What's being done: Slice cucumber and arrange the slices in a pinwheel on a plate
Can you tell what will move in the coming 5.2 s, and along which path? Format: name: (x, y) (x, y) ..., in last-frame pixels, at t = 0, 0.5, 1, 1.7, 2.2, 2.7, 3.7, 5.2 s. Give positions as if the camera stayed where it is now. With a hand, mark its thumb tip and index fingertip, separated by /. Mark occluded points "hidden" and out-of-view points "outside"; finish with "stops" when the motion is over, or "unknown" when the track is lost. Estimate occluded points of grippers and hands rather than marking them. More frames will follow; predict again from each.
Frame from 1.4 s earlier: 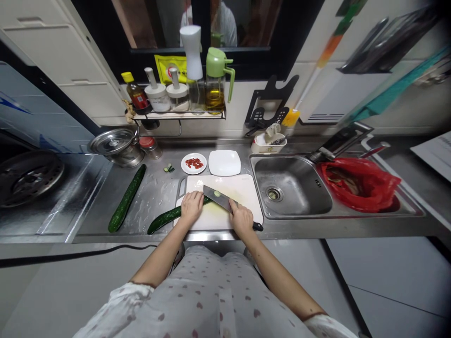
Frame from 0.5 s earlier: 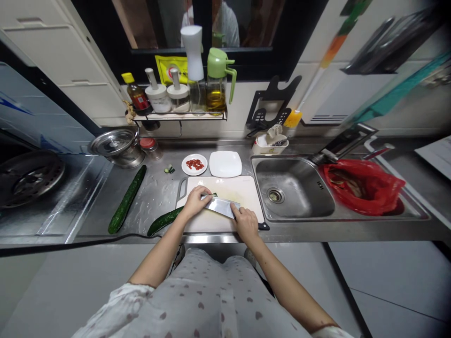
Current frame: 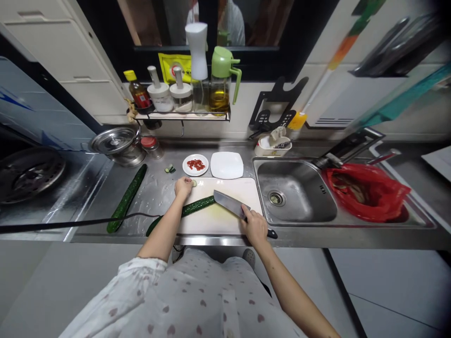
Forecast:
kitchen cleaver with black handle: (237, 208) (238, 207) (236, 206) (226, 202) (222, 201) (222, 201) (222, 204) (219, 201)
left hand: (192, 183)/(191, 181) (191, 182)/(192, 180) (195, 182)/(196, 181) (214, 201)/(217, 198) stops
right hand: (244, 219)/(243, 206) (244, 218)/(244, 205) (243, 215)/(242, 205) (227, 206)/(228, 208) (225, 207)/(225, 206) (225, 208)/(225, 207) (225, 212)/(224, 211) (223, 208)/(221, 206)

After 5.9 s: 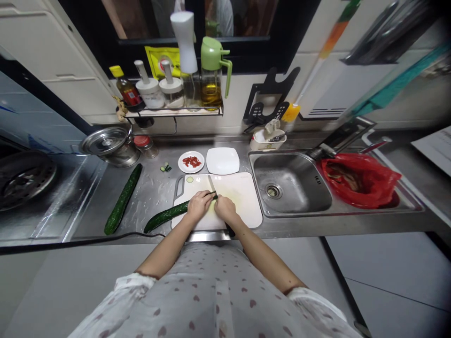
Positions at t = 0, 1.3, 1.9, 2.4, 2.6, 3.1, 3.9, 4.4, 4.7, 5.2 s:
kitchen cleaver with black handle: (215, 195) (216, 199) (218, 201) (218, 202) (218, 202) (218, 202) (218, 202) (219, 202) (230, 200) (232, 201)
right hand: (219, 201)/(217, 199) (219, 205)/(218, 202) (223, 210)/(221, 209) (222, 210)/(221, 209) (222, 210)/(220, 209) (222, 211)/(220, 209) (222, 210)/(220, 209) (222, 209)/(221, 208) (233, 207)/(231, 206) (235, 208)/(234, 207)

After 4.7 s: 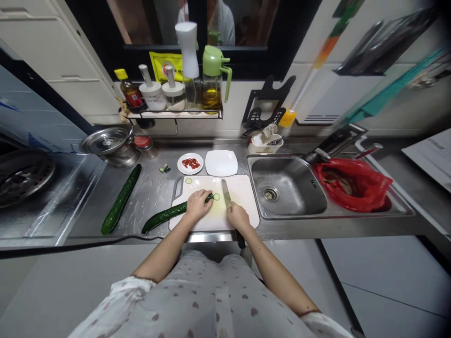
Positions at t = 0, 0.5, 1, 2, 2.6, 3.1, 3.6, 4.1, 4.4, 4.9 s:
thin cucumber slice: (216, 196) (218, 197) (219, 191) (192, 181) stops
left hand: (212, 199)/(212, 192) (219, 197)/(217, 195) (220, 192)/(219, 193) (191, 179)/(190, 181) (191, 181)/(189, 180) (188, 182)/(190, 180) (192, 183)/(193, 180) (210, 197)/(210, 193) stops

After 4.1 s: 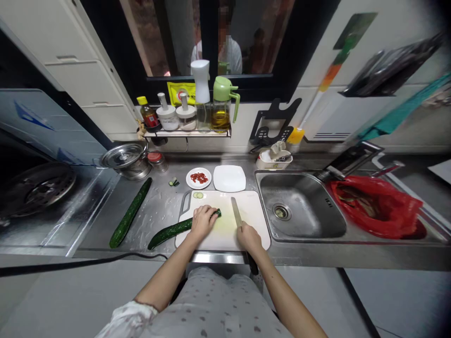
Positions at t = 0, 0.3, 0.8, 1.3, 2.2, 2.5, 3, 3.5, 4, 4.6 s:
kitchen cleaver with black handle: (238, 219) (238, 219) (233, 217) (227, 218) (225, 216) (225, 220) (224, 218) stops
right hand: (241, 227)/(240, 227) (241, 227)/(240, 227) (235, 223)/(234, 223) (228, 223)/(228, 221) (228, 224)/(226, 221) (228, 229)/(227, 227) (228, 227)/(226, 225) stops

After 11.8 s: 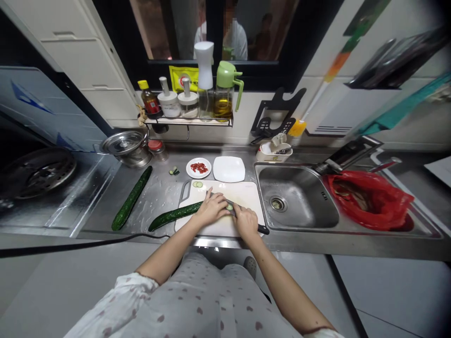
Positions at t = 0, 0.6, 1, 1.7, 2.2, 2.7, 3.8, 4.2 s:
kitchen cleaver with black handle: (236, 207) (238, 205) (238, 205) (237, 205) (238, 206) (231, 202) (222, 202) (221, 203)
thin cucumber slice: (230, 207) (199, 187) (198, 183) (199, 183) (202, 185) stops
left hand: (230, 212)/(228, 208) (202, 186)/(202, 188) (198, 183)/(198, 185) (199, 183)/(199, 184) (198, 186)/(198, 187) (213, 203)/(213, 200) (216, 204)/(218, 201) (216, 205)/(219, 201)
right hand: (234, 214)/(234, 205) (243, 212)/(243, 206) (243, 213)/(243, 209) (241, 211)/(242, 209) (241, 212)/(241, 209) (233, 209)/(233, 210) (225, 210)/(224, 208) (225, 213)/(224, 210)

